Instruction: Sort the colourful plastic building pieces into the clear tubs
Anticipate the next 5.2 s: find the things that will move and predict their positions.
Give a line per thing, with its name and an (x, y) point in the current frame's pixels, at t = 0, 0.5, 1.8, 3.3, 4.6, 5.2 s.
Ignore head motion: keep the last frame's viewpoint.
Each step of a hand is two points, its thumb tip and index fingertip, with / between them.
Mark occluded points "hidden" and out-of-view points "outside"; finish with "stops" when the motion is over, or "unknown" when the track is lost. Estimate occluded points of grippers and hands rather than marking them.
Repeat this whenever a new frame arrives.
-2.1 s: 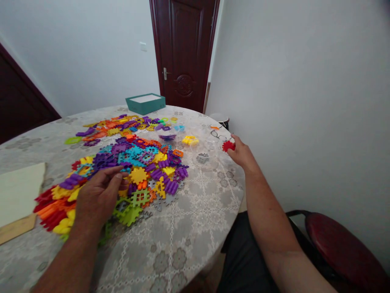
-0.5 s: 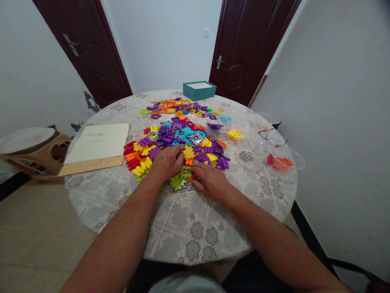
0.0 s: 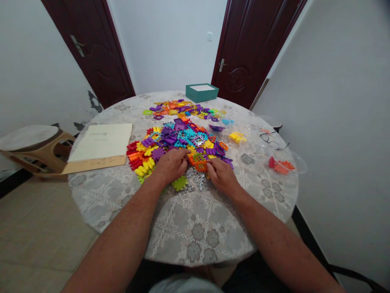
orange gear piece: (200, 165) (210, 160) (212, 160) (231, 148) (262, 147) (262, 147)
left hand: (185, 160)/(190, 154) (186, 158)/(189, 153) (195, 156)/(194, 153) (202, 162)/(200, 161) (193, 157)/(194, 157) (201, 164)/(201, 155)
right hand: (207, 165)/(203, 165) (219, 158)/(214, 159) (220, 156)/(213, 157) (233, 149)/(231, 146) (220, 175)/(219, 170) (208, 165)/(205, 166)

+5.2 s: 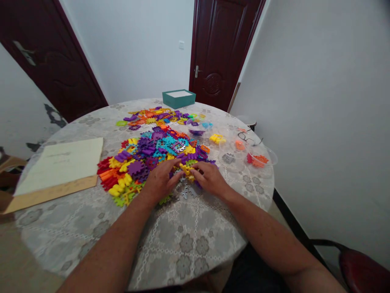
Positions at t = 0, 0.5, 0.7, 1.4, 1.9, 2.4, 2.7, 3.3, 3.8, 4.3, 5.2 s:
purple ridged piece: hidden hidden hidden hidden (203, 182) (203, 182) (200, 182) (189, 171) (190, 171) (199, 123) (195, 131)
purple ridged piece: hidden hidden hidden hidden hidden (175, 165) (178, 167) (184, 168) (187, 170) (198, 124) (194, 130)
left hand: (183, 172)/(183, 163) (169, 162)/(167, 165) (170, 163)/(170, 162) (177, 169)/(178, 162) (179, 170)/(180, 166) (180, 166)/(180, 163) (181, 169)/(183, 162) (184, 171)/(187, 162) (186, 174)/(189, 162) (179, 171)/(185, 167) (182, 173)/(185, 171)
right hand: (191, 171)/(188, 172) (191, 178)/(194, 171) (194, 174)/(195, 163) (189, 179)/(190, 171) (202, 156)/(200, 166) (204, 176)/(203, 178) (202, 186)/(201, 181) (191, 175)/(188, 167) (191, 177)/(191, 170) (201, 126)/(200, 121) (212, 168)/(211, 162)

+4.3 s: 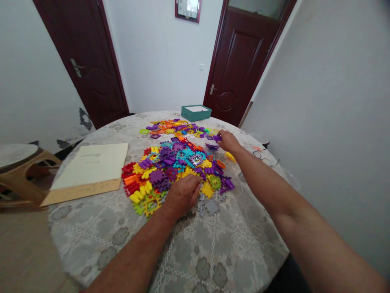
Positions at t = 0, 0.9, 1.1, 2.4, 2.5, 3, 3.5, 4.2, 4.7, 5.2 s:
purple ridged piece: hidden hidden hidden (203, 181) (202, 181) (203, 182) (200, 176) (204, 179) (206, 182) (215, 177)
purple lattice piece: hidden (226, 182) (225, 187) (225, 191) (225, 190) (208, 184) (202, 178) (206, 182) (208, 185) (215, 179)
left hand: (200, 185)/(205, 181) (201, 187)/(204, 185) (201, 187)/(204, 185) (202, 190)/(208, 172) (202, 190)/(208, 174) (207, 193)/(208, 176) (203, 183)/(203, 172) (208, 187)/(208, 175) (208, 189)/(207, 178) (207, 190)/(209, 178)
right hand: (219, 141)/(218, 136) (229, 185)/(227, 178) (229, 189)/(224, 184) (225, 197)/(226, 195) (224, 192)/(226, 194) (206, 189)/(209, 184) (226, 184)/(223, 179) (218, 180)/(215, 175) (212, 184)/(209, 184) (212, 185)/(212, 180)

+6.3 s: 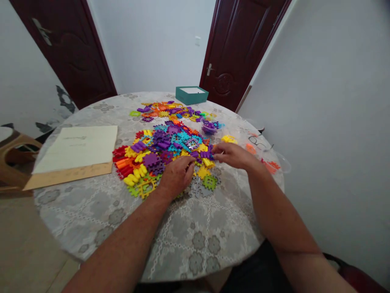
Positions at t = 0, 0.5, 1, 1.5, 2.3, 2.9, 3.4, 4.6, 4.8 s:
green lattice piece: (209, 181) (212, 181) (208, 165) (203, 161) (224, 148) (253, 131) (242, 122) (240, 134) (240, 134)
left hand: (194, 166)/(197, 162) (197, 169)/(199, 166) (202, 173)/(204, 162) (201, 169)/(200, 163) (194, 164)/(193, 161) (190, 161)/(190, 159) (187, 160)/(187, 158) (187, 160)/(188, 158) (190, 161)/(190, 159)
right hand: (215, 156)/(212, 155) (213, 189)/(213, 178) (211, 168)/(211, 169) (210, 168)/(206, 155) (233, 150)/(230, 148) (260, 131)/(258, 130) (247, 122)/(245, 120) (206, 166)/(209, 159) (207, 164)/(209, 159)

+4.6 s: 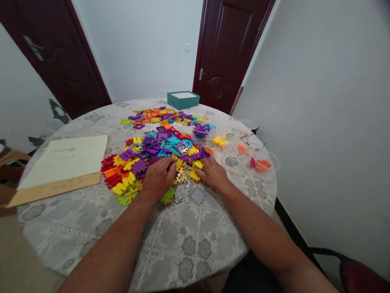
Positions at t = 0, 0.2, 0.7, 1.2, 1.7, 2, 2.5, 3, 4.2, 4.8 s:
yellow ridged piece: (197, 165) (199, 165) (200, 164) (194, 163) (188, 166) (175, 159) (178, 161) (192, 167) hidden (228, 126)
flat yellow gear piece: (194, 174) (194, 174) (194, 174) (194, 174) (194, 174) (193, 181) (193, 171) (194, 171) hidden (228, 128)
left hand: (175, 165)/(177, 163) (178, 166)/(179, 164) (178, 168)/(180, 166) (187, 172)/(187, 162) (188, 173)/(187, 163) (177, 161)/(174, 156) (182, 163)/(179, 160) (190, 168)/(190, 167) (180, 166)/(181, 166) (182, 169)/(184, 168)
right hand: (197, 170)/(200, 162) (198, 167)/(200, 162) (198, 168)/(200, 166) (192, 168)/(193, 166) (192, 168)/(188, 172) (193, 176)/(193, 172) (194, 169)/(197, 171) (190, 169)/(194, 165) unknown

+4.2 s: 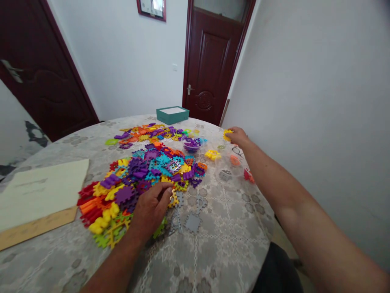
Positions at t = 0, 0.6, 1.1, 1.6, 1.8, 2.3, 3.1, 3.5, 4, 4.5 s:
yellow ridged piece: hidden (219, 141) (217, 154) stops
flat yellow gear piece: hidden (219, 142) (217, 155) stops
solid grey gear piece: (193, 223) (193, 223) (193, 223) (193, 223) (193, 216) (178, 202) (154, 180) (160, 182) (166, 184) (171, 189)
grey lattice piece: (200, 201) (200, 201) (200, 201) (201, 200) (201, 199) (201, 198) (187, 201) (185, 202) (188, 204) (187, 196)
left hand: (172, 190)/(173, 189) (174, 193)/(176, 191) (166, 188)/(170, 187) (177, 200)/(180, 193) (192, 229)/(197, 211) (194, 214)/(192, 215) (157, 180)/(154, 180) (162, 182)/(159, 181) (167, 185)/(164, 187) (174, 189)/(171, 189)

